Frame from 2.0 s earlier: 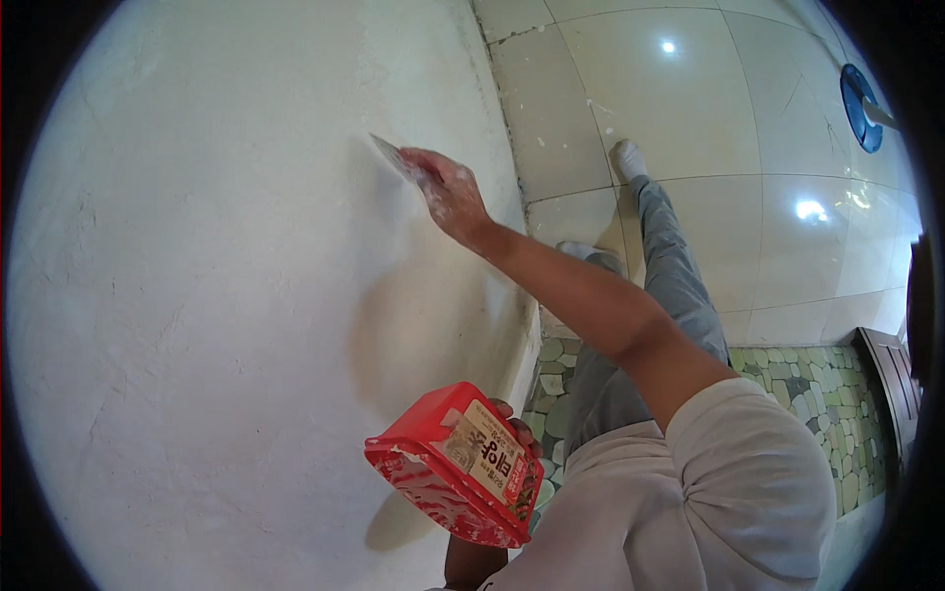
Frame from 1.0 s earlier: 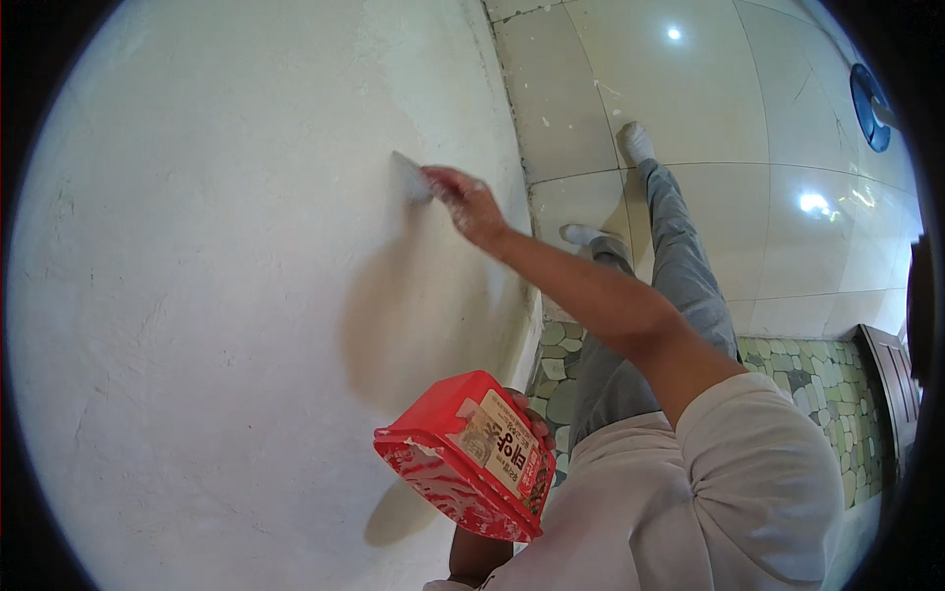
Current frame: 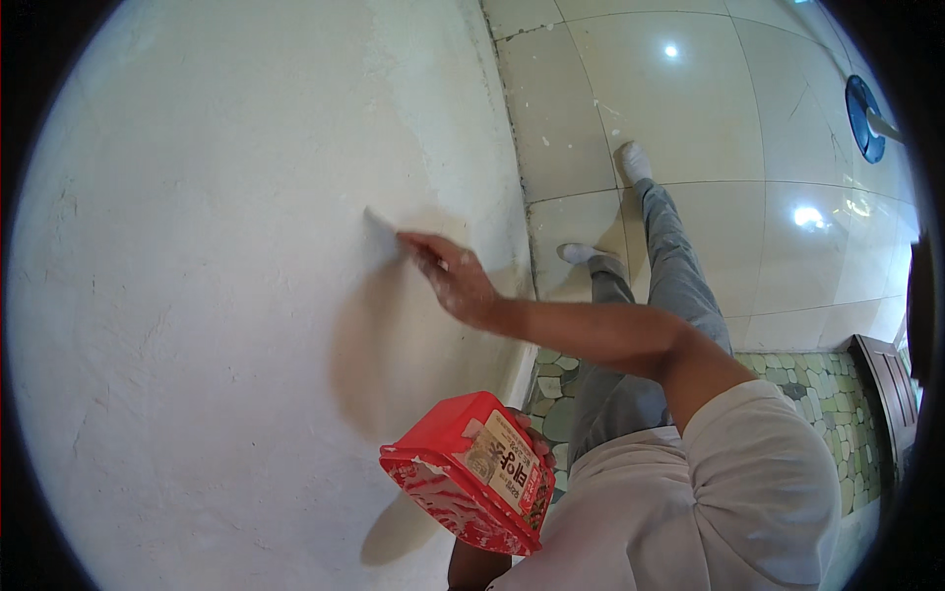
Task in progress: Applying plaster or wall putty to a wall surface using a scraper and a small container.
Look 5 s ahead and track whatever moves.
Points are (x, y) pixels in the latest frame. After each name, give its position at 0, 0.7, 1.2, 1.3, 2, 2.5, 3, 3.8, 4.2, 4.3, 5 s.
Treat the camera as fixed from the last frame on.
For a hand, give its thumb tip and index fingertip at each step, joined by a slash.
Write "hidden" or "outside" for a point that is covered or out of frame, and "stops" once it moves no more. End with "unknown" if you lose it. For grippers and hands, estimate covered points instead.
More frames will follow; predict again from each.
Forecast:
red plastic putty container: (470, 473) (493, 463) (524, 413) (523, 400) (536, 383) outside hidden hidden hidden hidden hidden
red plastic scraper: (388, 230) (361, 121) (530, 194) (551, 197) (628, 154) hidden hidden hidden hidden hidden hidden
left hand: (462, 457)/(518, 419) (471, 442)/(551, 385) (482, 410)/(512, 351) (486, 391)/(525, 341) (496, 403)/(497, 330) (359, 9)/outside unknown
right hand: (420, 258)/(409, 237) (369, 144)/(363, 117) (538, 172)/(526, 168) (562, 172)/(549, 168) (697, 144)/(634, 86) unknown

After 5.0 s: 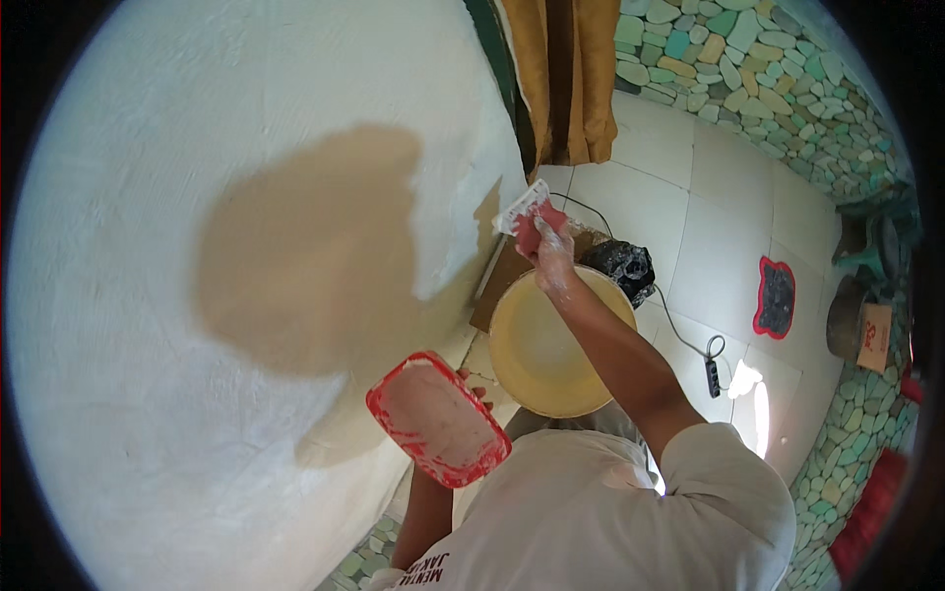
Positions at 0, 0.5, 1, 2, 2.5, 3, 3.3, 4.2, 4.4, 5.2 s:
red plastic putty container: (439, 420) (411, 434) (412, 434) (409, 446) (411, 445) (413, 443) (411, 445) (414, 450) (416, 449) (421, 454)
red plastic scraper: (532, 217) (522, 147) (520, 142) (466, 131) (483, 122) (439, 133) (489, 116) (481, 96) (450, 103) (420, 113)
left hand: (405, 399)/(457, 373) (386, 413)/(435, 392) (389, 416)/(435, 394) (393, 423)/(437, 406) (392, 424)/(437, 406) (394, 425)/(439, 405) (391, 425)/(437, 405) (398, 428)/(438, 411) stops
right hand: (534, 217)/(536, 207) (523, 153)/(525, 142) (515, 151)/(518, 141) (467, 141)/(470, 132) (486, 129)/(483, 120) (458, 156)/(456, 137) (499, 133)/(498, 119) (485, 107)/(487, 98) (455, 115)/(453, 104) (425, 124)/(423, 111)

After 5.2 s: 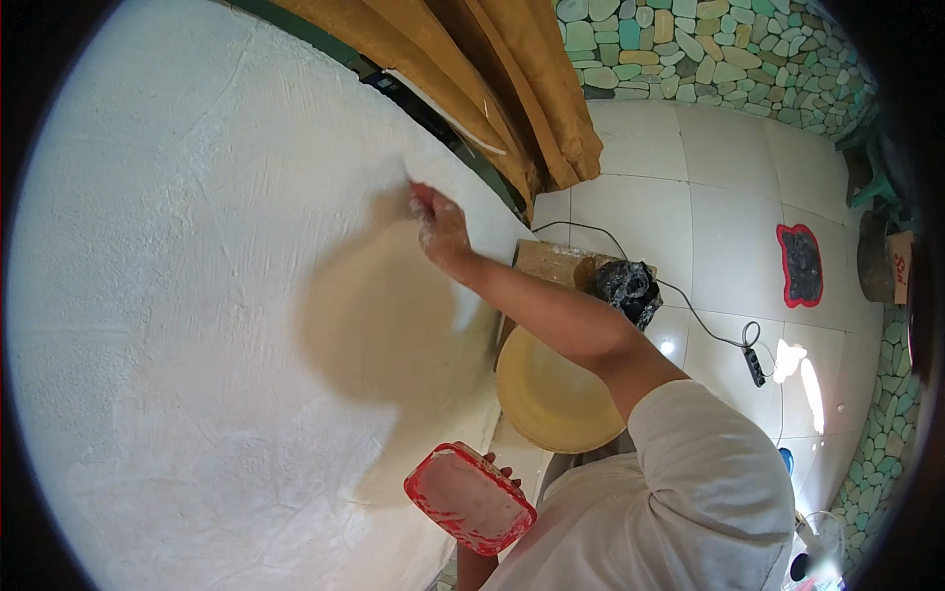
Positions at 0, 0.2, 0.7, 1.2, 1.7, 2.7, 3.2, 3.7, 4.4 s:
red plastic putty container: (470, 499) (474, 498) (479, 503) (485, 500) (486, 492) (484, 473) (456, 512) (447, 532) hidden
red plastic scraper: (413, 191) (406, 214) (431, 212) (465, 214) (383, 336) (503, 419) (465, 565) (470, 579) (460, 582)
left hand: (447, 484)/(486, 459) (451, 483)/(490, 457) (457, 489)/(492, 462) (463, 486)/(494, 459) (460, 481)/(493, 450) (445, 501)/(445, 451) (432, 535)/(426, 493) (443, 557)/(434, 508) unknown
right hand: (420, 201)/(416, 187) (421, 221)/(412, 210) (431, 225)/(428, 211) (460, 215)/(457, 211) (396, 342)/(384, 329) (534, 421)/(505, 382) (491, 575)/(471, 562) outside/(482, 579) outside/(480, 581)

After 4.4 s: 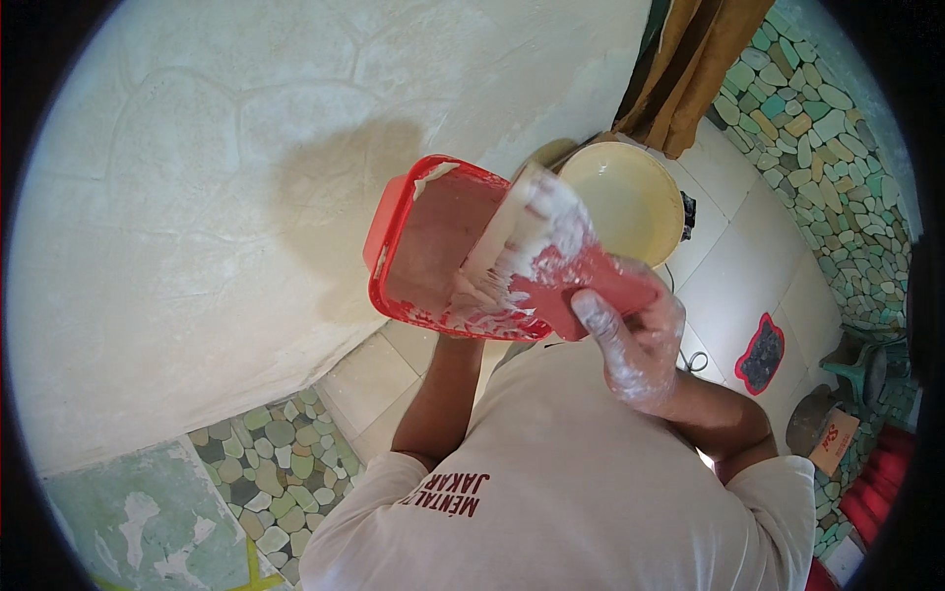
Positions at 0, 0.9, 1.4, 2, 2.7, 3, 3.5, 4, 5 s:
red plastic putty container: hidden hidden (453, 251) (521, 258) (532, 266) (530, 265) (537, 281) (541, 290) (527, 319)
red plastic scraper: (546, 254) (582, 219) (670, 125) (618, 65) (595, 65) (566, 90) (561, 82) (586, 89) (587, 72)
right hand: (586, 303)/(583, 262) (635, 243)/(620, 203) (676, 141)/(673, 128) (613, 70)/(616, 63) (599, 75)/(600, 65) (575, 104)/(571, 86) (563, 98)/(562, 86) (577, 89)/(573, 84) (568, 73)/(566, 71)

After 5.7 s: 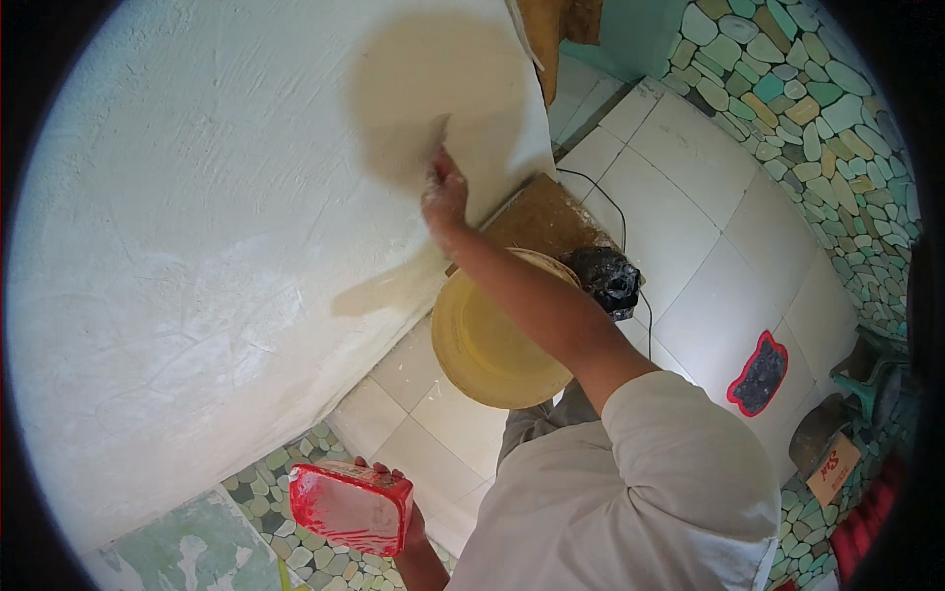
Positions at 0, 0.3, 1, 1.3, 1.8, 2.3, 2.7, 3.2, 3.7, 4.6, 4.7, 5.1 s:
red plastic putty container: (351, 508) (352, 507) (348, 508) (340, 517) (326, 508) (324, 490) (327, 470) (327, 482) (337, 474) (326, 510) (327, 505) (316, 512)
red plastic scraper: (439, 148) (428, 178) (344, 222) (457, 149) (325, 339) (346, 458) (313, 508) (316, 532) (309, 554) (323, 552) stops
left hand: (345, 515)/(345, 466) (350, 513)/(345, 466) (340, 521)/(339, 470) (332, 530)/(331, 482) (315, 519)/(316, 481) (305, 503)/(303, 467) (305, 491)/(302, 457) (302, 499)/(298, 461) (308, 493)/(306, 458) (308, 529)/(297, 490) (307, 525)/(300, 485) (303, 530)/(292, 491)
right hand: (431, 166)/(439, 141) (426, 200)/(424, 182) (352, 247)/(349, 225) (444, 152)/(435, 151) (328, 341)/(322, 328) (359, 467)/(350, 439) (327, 522)/(312, 498) (333, 547)/(318, 527) (326, 566)/(312, 555) (344, 567)/(337, 557) (345, 568)/(338, 558) (347, 566)/(336, 550)

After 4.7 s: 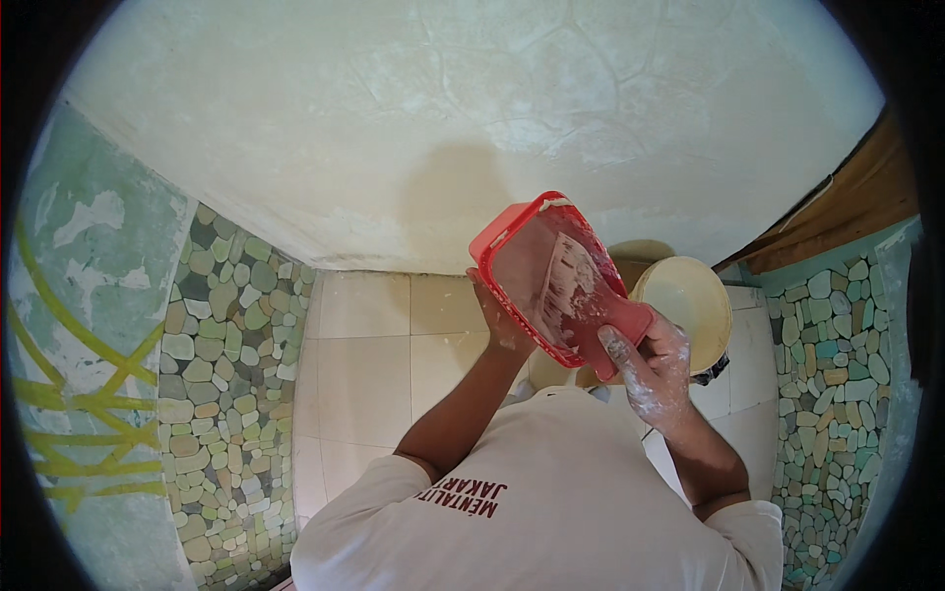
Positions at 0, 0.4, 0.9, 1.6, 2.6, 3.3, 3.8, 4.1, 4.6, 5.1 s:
red plastic putty container: (545, 278) (531, 270) (525, 265) (518, 255) (575, 264) (688, 269) (703, 281) (655, 282) (674, 269) (667, 273)
red plastic scraper: (586, 295) (598, 299) (619, 277) (593, 291) (673, 269) (772, 264) (788, 273) (776, 265) (749, 274) (700, 253)
left hand: (463, 276)/(520, 236) (459, 274)/(520, 229) (499, 295)/(485, 234) (474, 277)/(484, 220) (526, 252)/(576, 227) (661, 254)/(690, 243) (683, 258)/(705, 253) (656, 265)/(670, 266) (663, 248)/(685, 244) (667, 264)/(663, 236)
right hand: (606, 334)/(602, 317) (628, 327)/(627, 302) (655, 306)/(655, 278) (625, 318)/(624, 290) (706, 296)/(689, 265) (793, 285)/(776, 257) (805, 293)/(791, 265) (789, 288)/(779, 266) (752, 288)/(749, 277) (699, 260)/(698, 252)

